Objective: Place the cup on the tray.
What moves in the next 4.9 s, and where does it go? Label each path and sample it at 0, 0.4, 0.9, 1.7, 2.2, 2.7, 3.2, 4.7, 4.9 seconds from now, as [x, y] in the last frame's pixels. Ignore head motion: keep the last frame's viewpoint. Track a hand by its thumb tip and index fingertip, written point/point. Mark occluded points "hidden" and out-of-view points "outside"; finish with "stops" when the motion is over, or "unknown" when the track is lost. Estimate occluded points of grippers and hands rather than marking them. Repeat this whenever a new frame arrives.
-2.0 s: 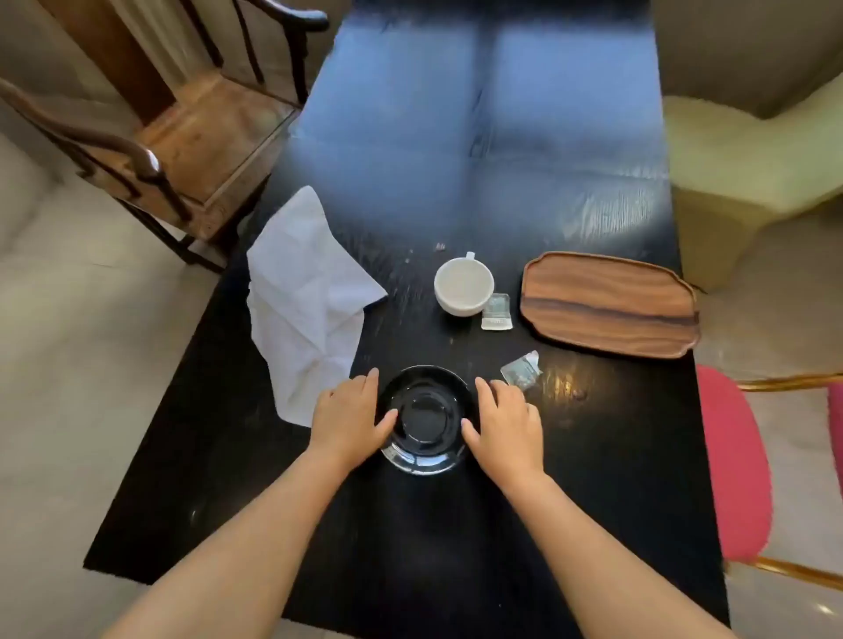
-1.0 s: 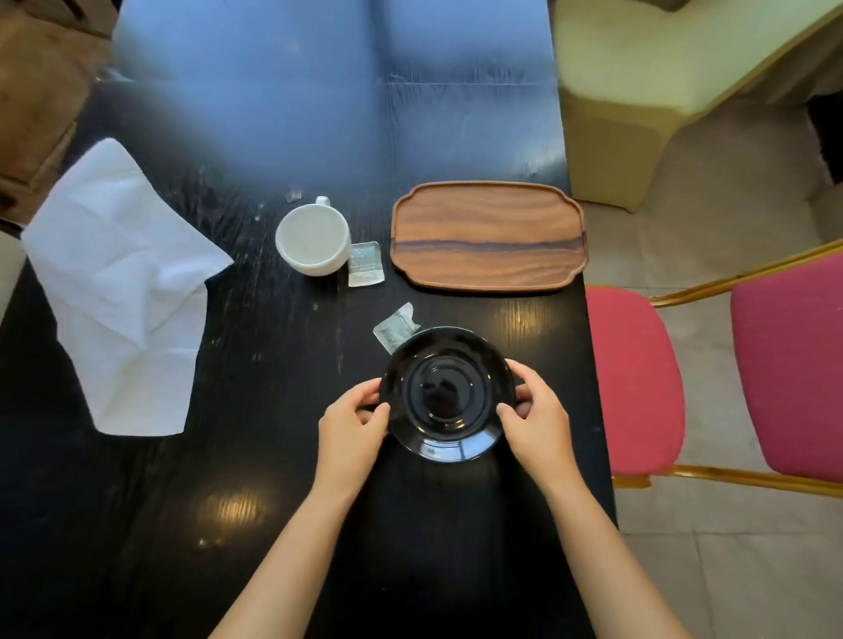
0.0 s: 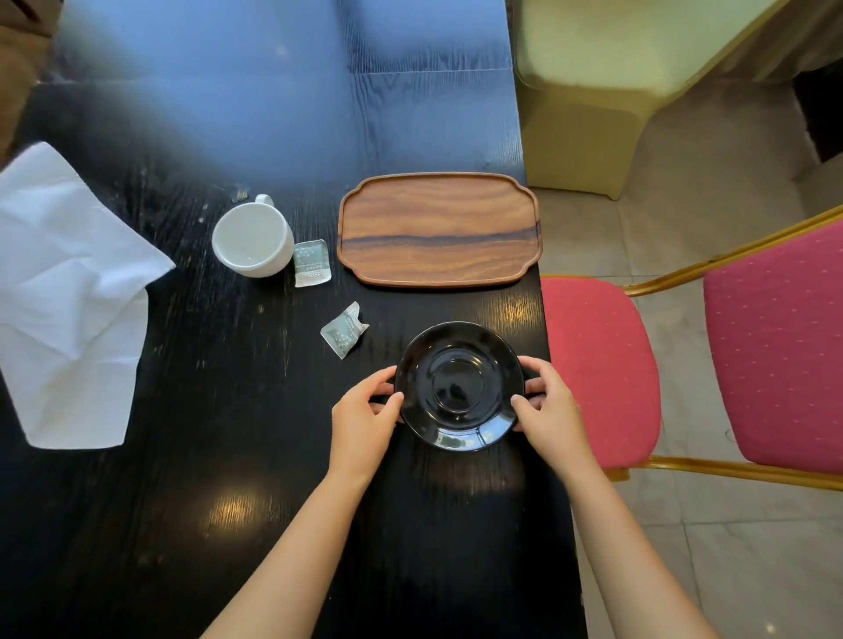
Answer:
black saucer: [458, 385] [446, 398] stops
white cup: [253, 238] [253, 238] [253, 238] [242, 287] [299, 311] [447, 341] [462, 379] [445, 390] [445, 390]
left hand: [397, 396]/[396, 365] [368, 380]/[368, 361] [241, 287]/[235, 228] [230, 326]/[226, 331] [278, 351]/[283, 345] [409, 344]/[414, 317] [430, 386]/[434, 357] [377, 377]/[372, 365] [263, 358]/[253, 343]
right hand: [515, 398]/[509, 359] [508, 358]/[508, 337] [288, 261]/[277, 215] [268, 305]/[278, 298] [328, 329]/[332, 300] [479, 365]/[479, 336] [492, 395]/[492, 368] [434, 361]/[442, 343] [320, 348]/[335, 326]

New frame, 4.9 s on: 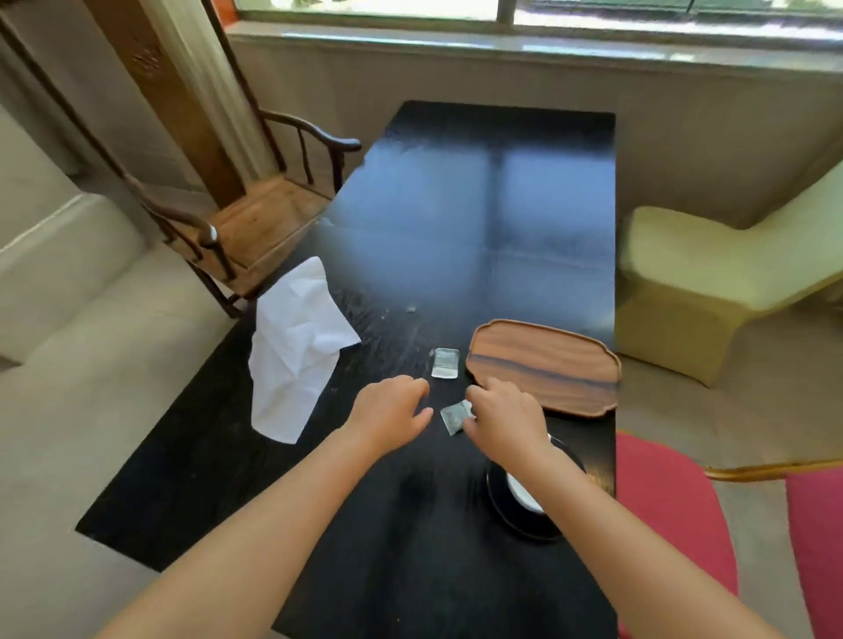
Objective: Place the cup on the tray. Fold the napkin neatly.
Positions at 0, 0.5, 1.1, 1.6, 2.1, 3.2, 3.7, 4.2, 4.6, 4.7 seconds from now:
white cloth napkin: [296, 348] [296, 348] [296, 348] [287, 330] [260, 358] [243, 239] [260, 391] [293, 439] [287, 453] [287, 453]
left hand: [432, 405]/[424, 396] [260, 381]/[265, 351] [233, 432]/[269, 405] [263, 380]/[264, 382] [222, 300]/[235, 298] [31, 95]/[52, 95] [101, 433]/[104, 444] [136, 537]/[143, 531] [120, 548]/[132, 538] [120, 549]/[131, 538]
right hand: [464, 409]/[474, 400] [311, 376]/[317, 358] [265, 452]/[271, 427] [260, 407]/[277, 395] [255, 311]/[250, 316] [293, 137]/[310, 141] [322, 498]/[311, 495] [333, 603]/[330, 605] [329, 636]/[325, 615] [329, 634]/[325, 613]

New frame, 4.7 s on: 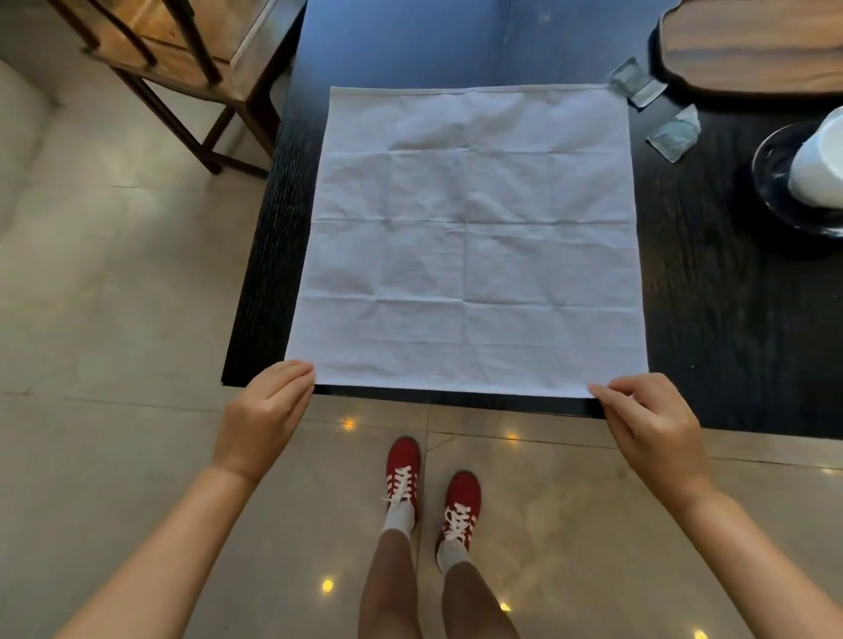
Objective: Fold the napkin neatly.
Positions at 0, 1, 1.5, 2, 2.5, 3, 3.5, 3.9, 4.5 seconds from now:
left hand: [308, 383]/[308, 373] [410, 326]/[389, 274] [505, 308]/[502, 251] [410, 177]/[403, 133] [408, 164]/[403, 118] [409, 165]/[404, 118] [408, 164]/[402, 119] [420, 233]/[416, 185] [379, 393]/[386, 372]
right hand: [611, 400]/[600, 382] [556, 332]/[585, 288] [581, 328]/[619, 287] [581, 324]/[619, 290] [438, 216]/[445, 177] [512, 149]/[539, 107] [572, 134]/[598, 96] [541, 230]/[545, 180] [560, 424]/[539, 383]

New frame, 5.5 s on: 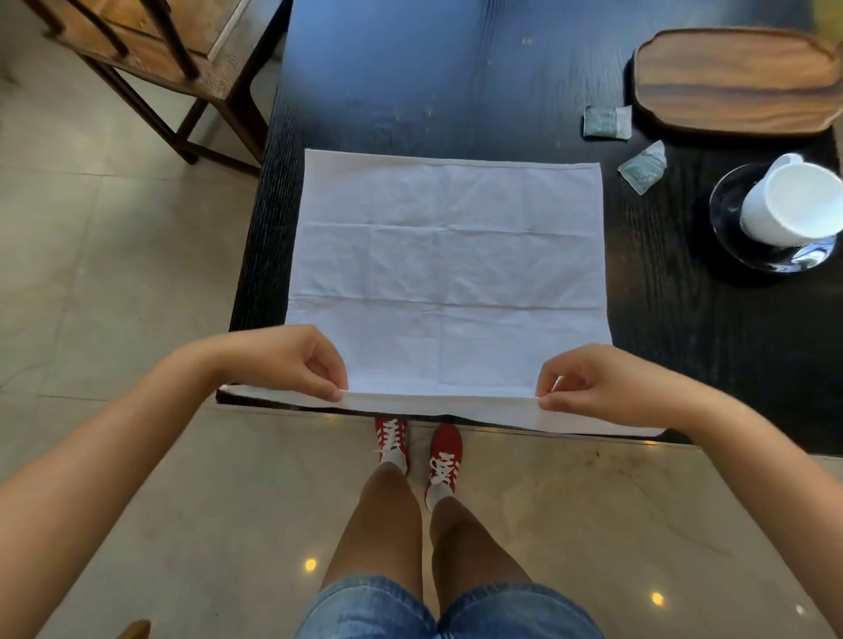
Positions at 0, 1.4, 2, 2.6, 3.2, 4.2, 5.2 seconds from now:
white cloth napkin: [445, 296] [444, 234] [457, 275] [456, 297] stops
left hand: [343, 399]/[344, 400] [345, 150]/[350, 148] [352, 201]/[354, 196] [433, 237]/[434, 203] [456, 264]/[457, 223] [388, 268]/[368, 224] [380, 316]/[359, 267]
right hand: [534, 403]/[538, 410] [536, 157]/[530, 163] [545, 195]/[539, 202] [491, 244]/[493, 205] [587, 257]/[615, 222] [464, 335]/[484, 285] [581, 340]/[623, 305]

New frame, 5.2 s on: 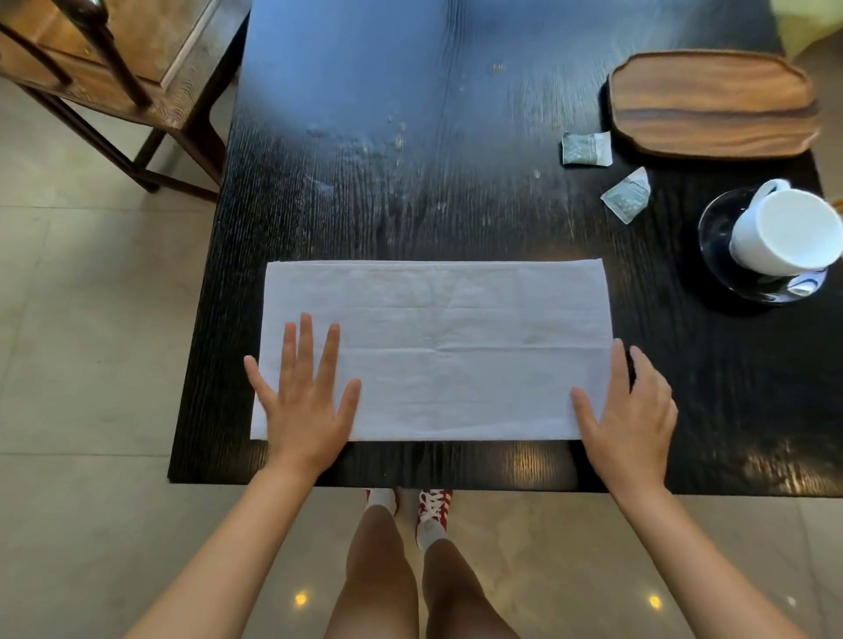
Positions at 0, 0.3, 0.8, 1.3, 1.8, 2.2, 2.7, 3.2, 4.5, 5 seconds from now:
white cloth napkin: [439, 349] [437, 349] [443, 349] [398, 345] [358, 338] [335, 343] [344, 349] [457, 381] [478, 387] [474, 386]
left hand: [355, 374]/[329, 320] [512, 435]/[501, 375] [510, 386]/[502, 357] [505, 286]/[502, 282] [323, 293]/[330, 291] [269, 303]/[271, 298] [256, 310]/[262, 313] [371, 337]/[357, 289] [406, 337]/[405, 293] [407, 340]/[404, 293]
right hand: [576, 386]/[618, 346] [609, 419]/[628, 411] [615, 399]/[616, 399] [473, 352]/[474, 358] [294, 381]/[298, 386] [249, 398]/[250, 405] [275, 413]/[288, 367] [399, 441]/[417, 381] [548, 347]/[563, 300] [509, 442]/[526, 387]

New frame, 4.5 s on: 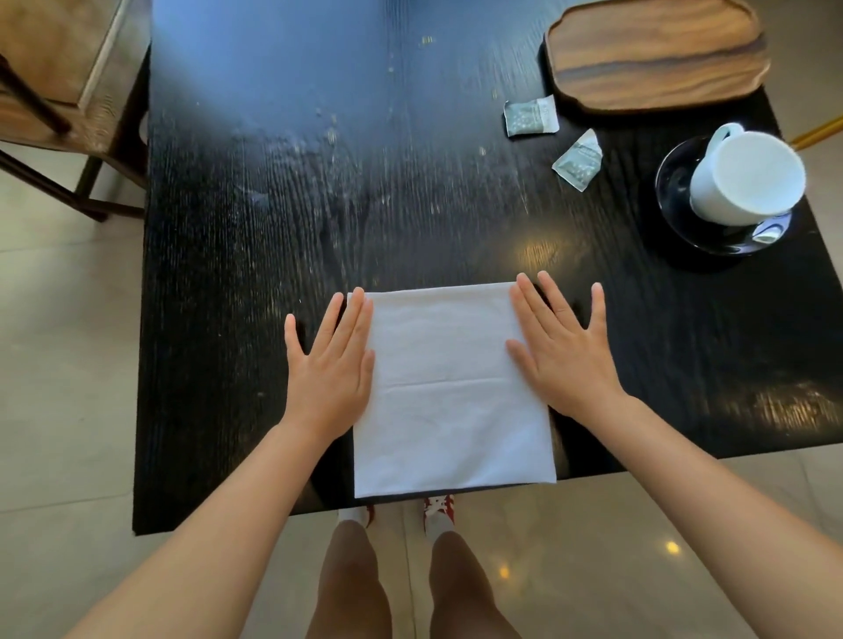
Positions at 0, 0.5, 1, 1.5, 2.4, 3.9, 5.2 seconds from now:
white cloth napkin: [448, 386] [444, 385] [445, 381] [447, 385] [446, 403] [441, 350] [413, 380]
left hand: [365, 346]/[359, 298] [366, 348]/[357, 298] [446, 456]/[443, 396] [413, 488]/[393, 407] [361, 516]/[382, 441] [353, 351]/[344, 367] [445, 341]/[421, 279]
right hand: [515, 334]/[525, 282] [487, 438]/[499, 379] [511, 440]/[523, 379] [507, 448]/[516, 385] [544, 447]/[529, 424] [525, 337]/[542, 344] [441, 506]/[462, 438]

